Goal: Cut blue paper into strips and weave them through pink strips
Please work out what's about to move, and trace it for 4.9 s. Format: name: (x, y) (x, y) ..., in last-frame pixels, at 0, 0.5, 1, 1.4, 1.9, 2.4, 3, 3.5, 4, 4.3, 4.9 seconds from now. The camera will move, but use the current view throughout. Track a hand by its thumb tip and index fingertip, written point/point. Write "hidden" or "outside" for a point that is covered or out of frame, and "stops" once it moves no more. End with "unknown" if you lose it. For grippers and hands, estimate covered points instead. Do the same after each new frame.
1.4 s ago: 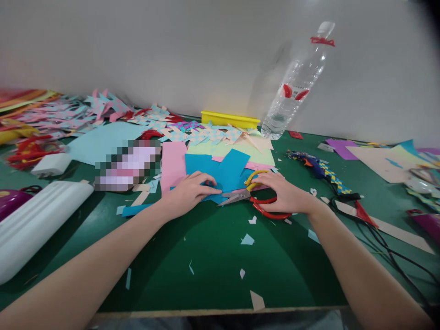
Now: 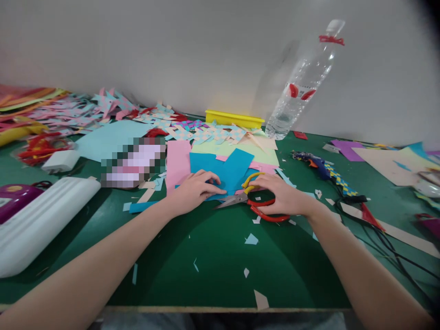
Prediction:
red and yellow handled scissors: (250, 197) (245, 197) (244, 196) (241, 200) (248, 196) (256, 191) (256, 195) stops
long blue paper strip: (179, 200) (179, 200) (178, 200) (181, 200) (181, 201) (191, 207) (195, 204) (199, 202) (211, 201) stops
left hand: (214, 191)/(225, 194) (214, 190)/(225, 195) (211, 189)/(225, 195) (211, 188)/(225, 197) (215, 189)/(225, 180) (210, 202)/(217, 189) (216, 198)/(219, 190) (218, 196)/(222, 189) (218, 193)/(233, 191) (209, 192)/(234, 187) (214, 195)/(235, 190)
right hand: (258, 208)/(246, 189) (256, 208)/(245, 190) (253, 208)/(242, 190) (252, 210)/(239, 192) (257, 208)/(246, 190) (263, 203)/(254, 184) (265, 207)/(255, 187) (264, 208)/(254, 188) (267, 207)/(255, 189) (267, 207)/(255, 189) (265, 207)/(252, 189)

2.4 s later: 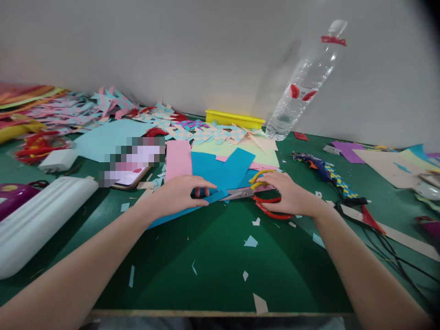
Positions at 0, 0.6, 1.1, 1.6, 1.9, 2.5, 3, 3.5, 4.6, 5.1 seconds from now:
long blue paper strip: (189, 208) (194, 206) (197, 204) (210, 202) (209, 203) (210, 203) (209, 203) (209, 204) (204, 203) (220, 196)
left hand: (209, 203)/(216, 191) (215, 200)/(218, 191) (217, 197)/(221, 190) (217, 194)/(232, 192) (208, 193)/(233, 188) (213, 197)/(234, 191) (214, 196)/(234, 192) (214, 196)/(234, 192) (215, 203)/(215, 194) (214, 200)/(221, 198)
right hand: (263, 205)/(253, 185) (265, 209)/(255, 189) (263, 210)/(254, 189) (266, 209)/(254, 191) (267, 209)/(255, 190) (264, 209)/(251, 190) (264, 208)/(252, 191) (262, 210)/(250, 192) (271, 208)/(257, 190) (270, 207)/(256, 190)

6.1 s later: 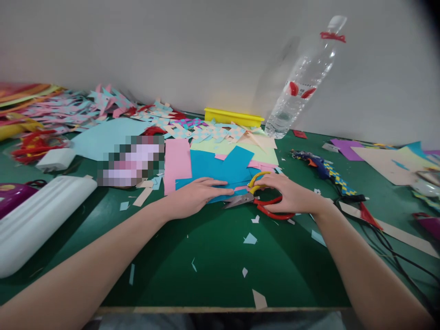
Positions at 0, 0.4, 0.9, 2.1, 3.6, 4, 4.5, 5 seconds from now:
red and yellow handled scissors: (254, 197) (251, 197) (251, 198) (246, 200) (255, 195) (250, 196) (246, 197) (242, 199)
right hand: (265, 206)/(253, 190) (260, 207)/(250, 190) (262, 209)/(250, 191) (256, 211)/(245, 191) (265, 205)/(254, 188) (258, 207)/(249, 189) (256, 208)/(246, 189) (253, 209)/(242, 190)

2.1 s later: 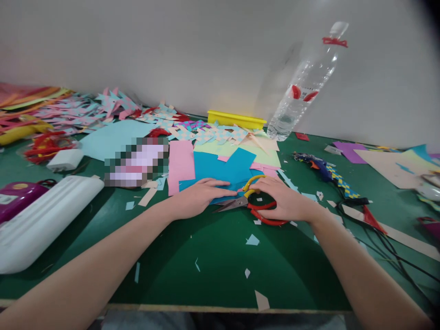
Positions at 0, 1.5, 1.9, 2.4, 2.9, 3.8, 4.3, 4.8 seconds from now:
red and yellow handled scissors: (248, 201) (257, 197) (252, 198) (248, 198) (244, 200) (253, 198) stops
left hand: (211, 193)/(236, 194) (210, 193)/(235, 193) (211, 192)/(235, 193) (211, 192)/(235, 193) (210, 193)/(235, 193) (218, 187)/(230, 184) (214, 193)/(235, 195) (213, 194)/(234, 196)
right hand: (259, 212)/(247, 193) (267, 207)/(256, 189) (261, 208)/(251, 190) (259, 209)/(248, 190) (255, 211)/(245, 191) (264, 208)/(252, 191) (264, 208)/(254, 191) (265, 212)/(253, 196)

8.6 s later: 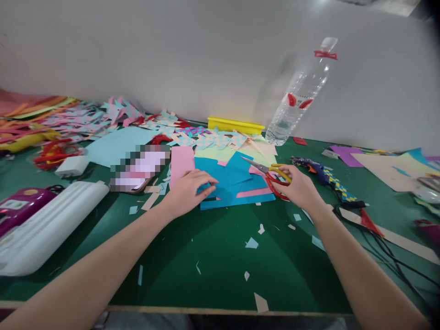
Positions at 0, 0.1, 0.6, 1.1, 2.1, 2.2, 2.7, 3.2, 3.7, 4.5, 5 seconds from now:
long blue paper strip: (221, 188) (223, 187) (225, 187) (225, 187) (226, 187) (226, 187) (226, 184) (227, 185) (229, 187) (235, 174) (248, 173)
left hand: (216, 189)/(218, 185) (219, 200)/(220, 193) (217, 200)/(217, 194) (210, 189)/(212, 178) (211, 188)/(215, 181) (211, 188)/(215, 182) (214, 185)/(219, 176) (214, 187)/(222, 178) (215, 191)/(223, 183) (218, 185)/(219, 171) (223, 194)/(219, 184)
right hand: (273, 182)/(278, 169) (271, 181)/(277, 169) (254, 193)/(246, 178) (254, 195)/(246, 181) (255, 191)/(249, 180) (256, 191)/(249, 180) (255, 193)/(246, 183) (258, 193)/(251, 192) (259, 194)/(252, 192) (220, 186)/(217, 182) (235, 181)/(234, 176)

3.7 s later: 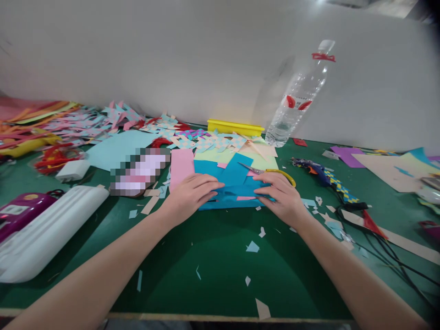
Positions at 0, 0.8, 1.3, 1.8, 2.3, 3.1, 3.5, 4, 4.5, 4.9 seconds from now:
long blue paper strip: (230, 190) (236, 177) (248, 175) (252, 177) (262, 182) (273, 195) (273, 191) stops
left hand: (215, 194)/(223, 186) (218, 188)/(219, 174) (224, 197)/(219, 187) (223, 195)/(220, 194) (222, 192)/(220, 188) (225, 195)/(224, 198) (223, 194)/(223, 200) (227, 200)/(224, 198) (225, 197)/(222, 202) (224, 196)/(222, 203)
right hand: (259, 197)/(253, 195) (220, 189)/(217, 185) (235, 183)/(234, 179) (229, 190)/(230, 181) (232, 188)/(232, 181) (228, 192)/(227, 193) (228, 191)/(229, 196) (229, 192)/(229, 199) stops

